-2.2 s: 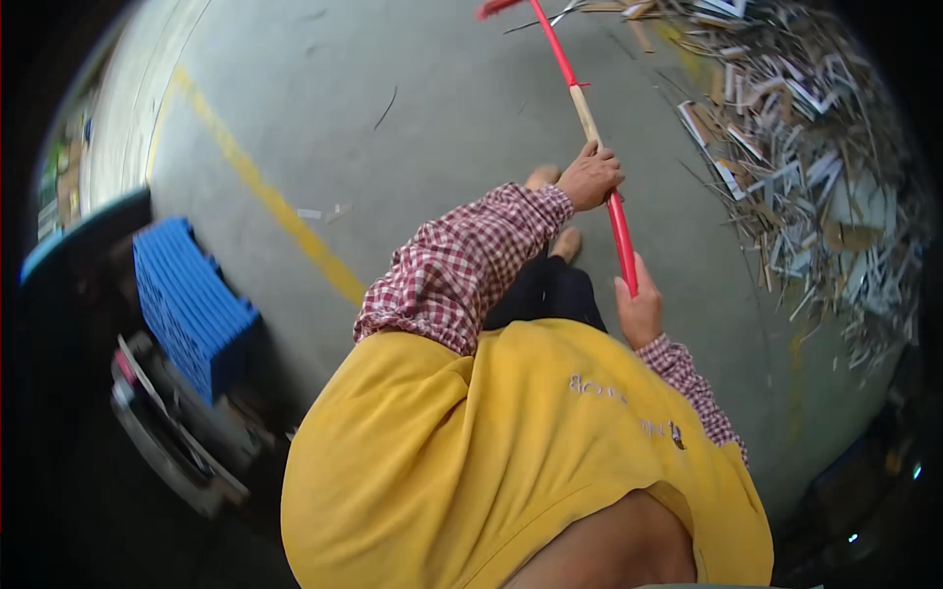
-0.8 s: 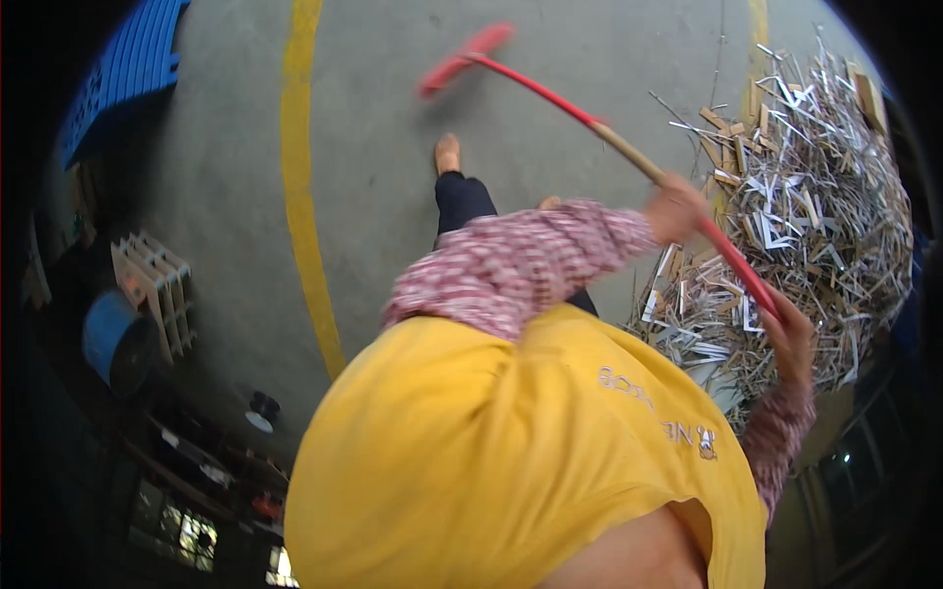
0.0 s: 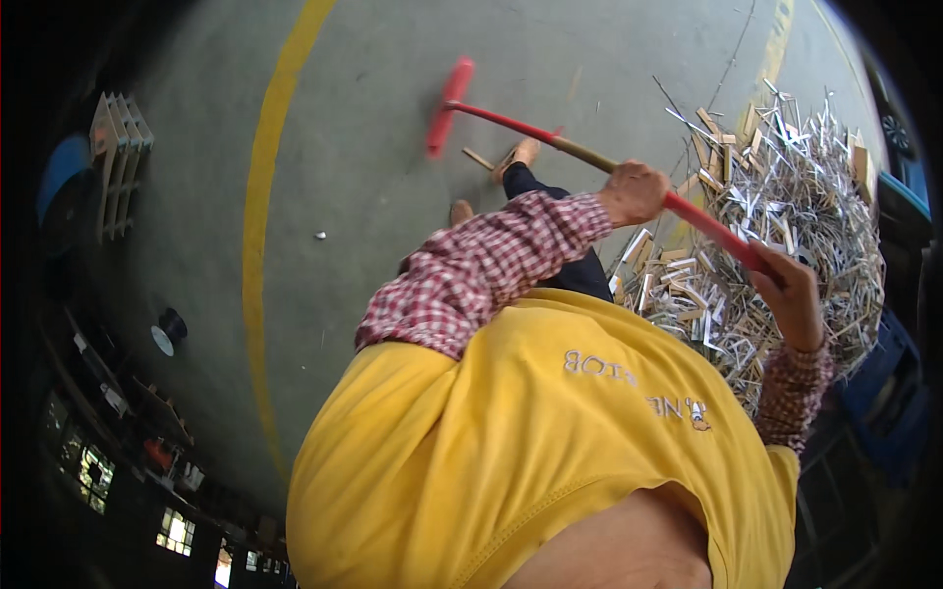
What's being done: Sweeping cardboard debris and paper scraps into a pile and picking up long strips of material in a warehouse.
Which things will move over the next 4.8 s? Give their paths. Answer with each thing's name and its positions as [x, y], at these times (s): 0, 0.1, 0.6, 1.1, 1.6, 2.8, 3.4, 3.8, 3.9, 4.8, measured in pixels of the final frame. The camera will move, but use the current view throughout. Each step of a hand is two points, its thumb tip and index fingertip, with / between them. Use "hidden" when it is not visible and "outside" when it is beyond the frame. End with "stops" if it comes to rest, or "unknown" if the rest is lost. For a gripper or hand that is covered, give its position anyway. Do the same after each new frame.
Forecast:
red push broom: [582, 153] [512, 177] [623, 243] [785, 279] [786, 150] hidden hidden hidden hidden hidden
left hand: [662, 202]/[652, 198] [596, 210]/[583, 207] [677, 256]/[662, 257] [774, 303]/[765, 292] [784, 183]/[769, 173] [824, 47]/[815, 39] unknown
right hand: [758, 273]/[756, 238] [684, 271]/[680, 240] [732, 321]/[731, 306] [808, 382]/[807, 380] [837, 224]/[833, 225] unknown

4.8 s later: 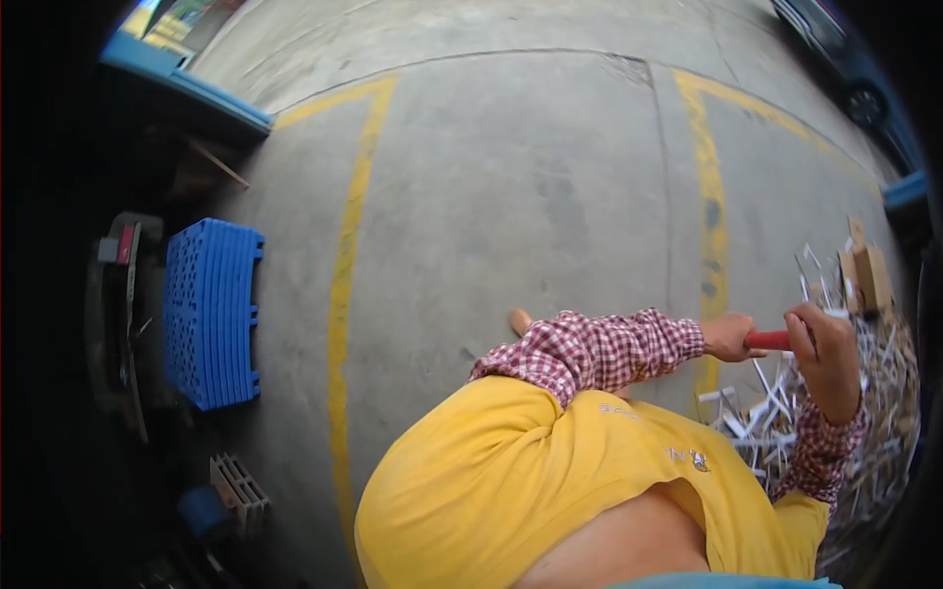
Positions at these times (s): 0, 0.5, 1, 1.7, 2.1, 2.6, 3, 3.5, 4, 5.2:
red push broom: [754, 340] [329, 168] [262, 261] [191, 238] [170, 183] [152, 170] [149, 172] [154, 175] [156, 174] [138, 174]
long wooden stick: [214, 159] [214, 159] [214, 159] [214, 159] [214, 159] [214, 159] [214, 159] [214, 159] [213, 140] [183, 253]
left hand: [756, 353]/[746, 348] [383, 158]/[369, 168] [270, 247]/[269, 252] [177, 233]/[183, 238] [156, 181]/[160, 185] [142, 174]/[145, 176] [140, 171]/[143, 171] [147, 182]/[149, 181] [150, 184]/[152, 180] [137, 175]/[135, 184]
right hand: [788, 327]/[792, 335] [385, 128]/[370, 110] [195, 11]/[204, 12] unknown

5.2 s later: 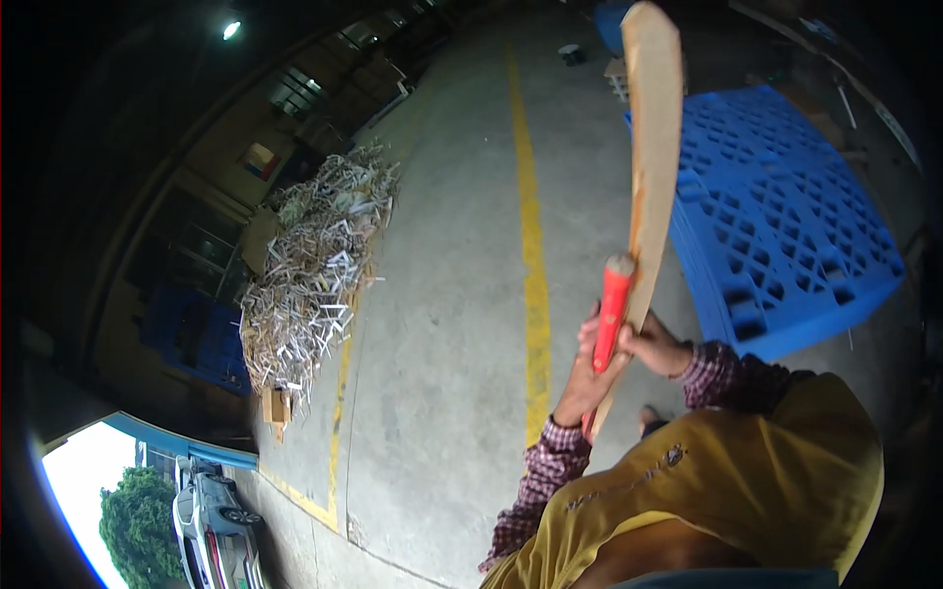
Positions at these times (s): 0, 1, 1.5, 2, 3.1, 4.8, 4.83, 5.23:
red push broom: [603, 361] [539, 168] [547, 60] [510, 32] [614, 39] [709, 26] [707, 26] [674, 23]
long wooden stick: [642, 287] [637, 222] [633, 120] [539, 69] [636, 73] [709, 83] [709, 82] [678, 80]
left hand: [624, 358]/[610, 329] [569, 181]/[574, 174] [551, 102]/[542, 85] [528, 84]/[526, 73] [620, 45]/[619, 46] [716, 28]/[714, 29] [715, 28]/[713, 29] [684, 23]/[682, 25]
right hand: [619, 330]/[589, 320] [553, 117]/[529, 132] [551, 38]/[551, 37] [494, 27]/[499, 31] [691, 26]/[688, 31] unknown

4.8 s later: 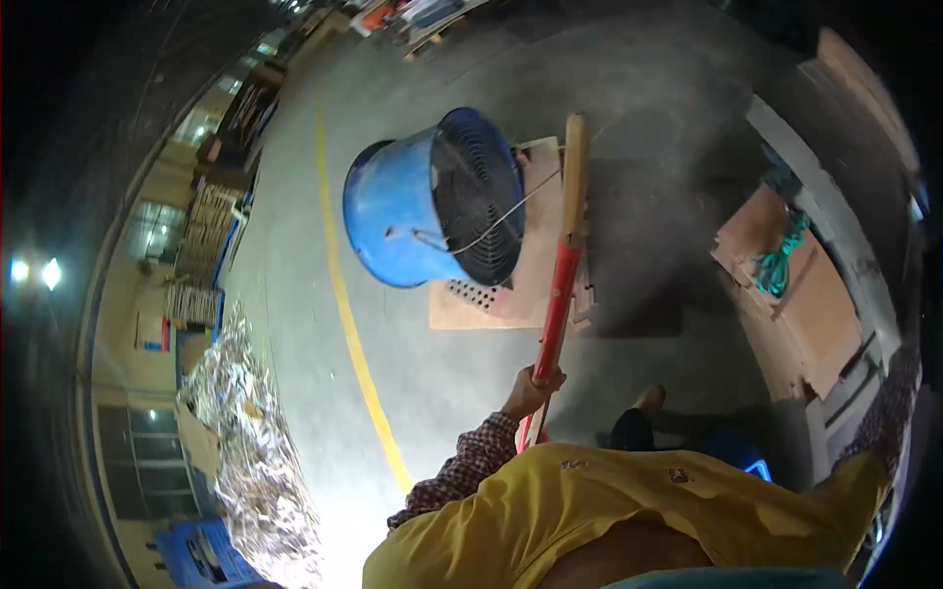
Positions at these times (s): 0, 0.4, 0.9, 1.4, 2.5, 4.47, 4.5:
red push broom: [541, 375] [455, 415] [332, 494] [280, 519] [223, 429] [198, 313] [197, 311]
long wooden stick: [563, 327] [459, 381] [315, 483] [275, 514] [221, 426] [197, 312] [197, 309]
green-handled pliers: hidden hidden hidden hidden [348, 359] [252, 259] [253, 260]
left hand: [561, 377]/[556, 378] [477, 409]/[473, 412] [335, 480]/[335, 479] [272, 511]/[277, 510] [216, 424]/[219, 424] [195, 312]/[197, 313] [195, 309]/[197, 310]
right hand: [900, 289]/[903, 290] [894, 336]/[898, 337] [540, 363]/[548, 364] [457, 371]/[464, 364] [343, 355]/[348, 352] [251, 260]/[253, 259] [252, 260]/[254, 259]

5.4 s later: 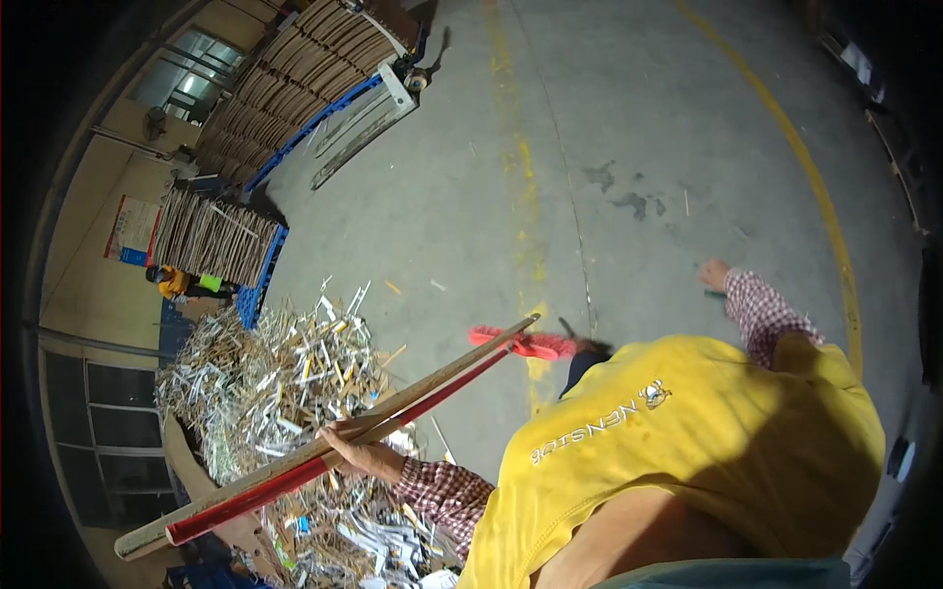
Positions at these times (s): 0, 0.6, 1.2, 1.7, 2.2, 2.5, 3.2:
red push broom: [361, 445] [317, 122] [405, 62] [372, 32] outside outside outside
long wooden stick: [358, 427] [315, 113] [412, 52] [385, 18] outside outside outside
green-handled pliers: [715, 293] [587, 89] outside outside outside outside outside
left hand: [325, 434]/[326, 427] [314, 105]/[315, 107] [409, 61]/[410, 60] [382, 26]/[383, 25] outside outside outside
right hand: [698, 284]/[701, 278] [672, 241]/[673, 239] outside outside outside outside outside

